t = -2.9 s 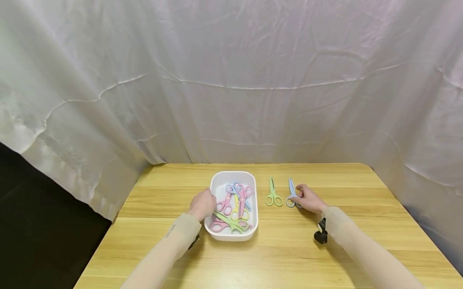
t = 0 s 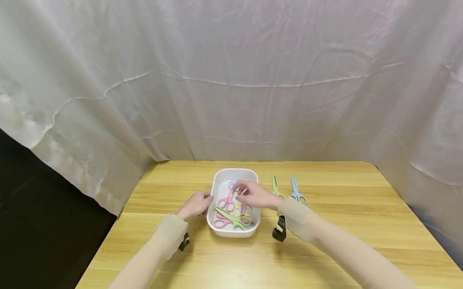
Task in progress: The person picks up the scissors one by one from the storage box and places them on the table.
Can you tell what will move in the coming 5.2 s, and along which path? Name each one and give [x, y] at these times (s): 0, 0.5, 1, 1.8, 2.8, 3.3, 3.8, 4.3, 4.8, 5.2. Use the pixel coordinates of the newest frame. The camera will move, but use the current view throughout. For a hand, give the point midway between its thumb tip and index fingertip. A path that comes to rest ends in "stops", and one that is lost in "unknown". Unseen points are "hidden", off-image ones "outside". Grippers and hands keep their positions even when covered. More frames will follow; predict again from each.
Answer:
right hand: [236, 196] [230, 198] [228, 206] [227, 215] [230, 219] [231, 217] [231, 212] [232, 210] stops

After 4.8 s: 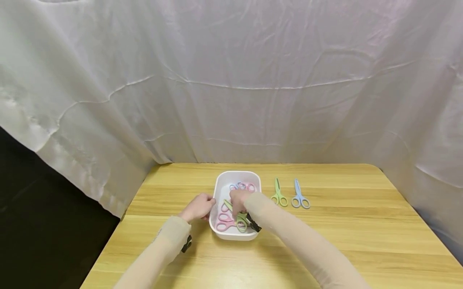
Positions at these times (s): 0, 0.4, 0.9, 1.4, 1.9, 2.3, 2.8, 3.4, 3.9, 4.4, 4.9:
green scissors: [237, 214] [238, 213] [239, 208] [240, 203] [241, 197] [243, 194] [245, 192] [248, 191] [250, 191] [254, 189] [260, 188]
right hand: [234, 212] [236, 211] [236, 206] [236, 199] [236, 191] [237, 190] [242, 187] [244, 185] [247, 184] [251, 181] [257, 181]

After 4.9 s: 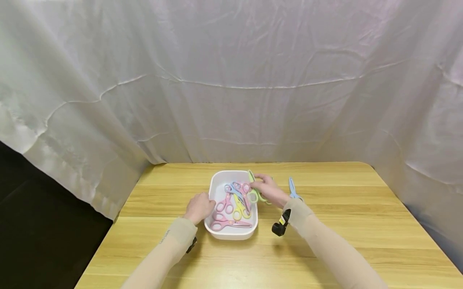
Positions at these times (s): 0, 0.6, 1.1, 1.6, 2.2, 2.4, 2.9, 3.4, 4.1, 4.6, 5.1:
green scissors: [255, 187] [263, 186] [269, 187] [278, 188] [289, 189] [293, 190] [305, 190] [313, 190] [317, 192] stops
right hand: [252, 180] [260, 179] [266, 180] [275, 181] [286, 181] [291, 182] [303, 184] [312, 185] [316, 190] stops

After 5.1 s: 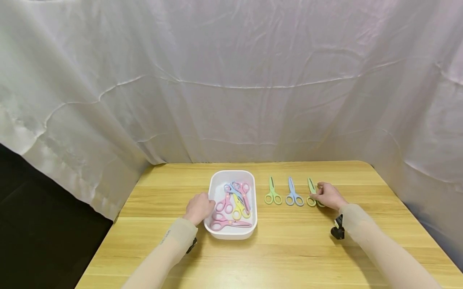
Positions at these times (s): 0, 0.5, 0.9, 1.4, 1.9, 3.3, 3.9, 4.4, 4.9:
right hand: [316, 189] [316, 190] [315, 193] [315, 193] [315, 194] [294, 176] [263, 172] [244, 174] [235, 177]

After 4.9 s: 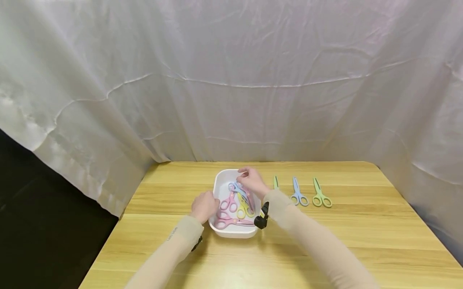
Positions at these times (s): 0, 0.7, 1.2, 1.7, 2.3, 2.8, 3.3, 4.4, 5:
right hand: [239, 176] [235, 181] [234, 182] [238, 192] [240, 192] [241, 194] [240, 194] [241, 191] [247, 186]

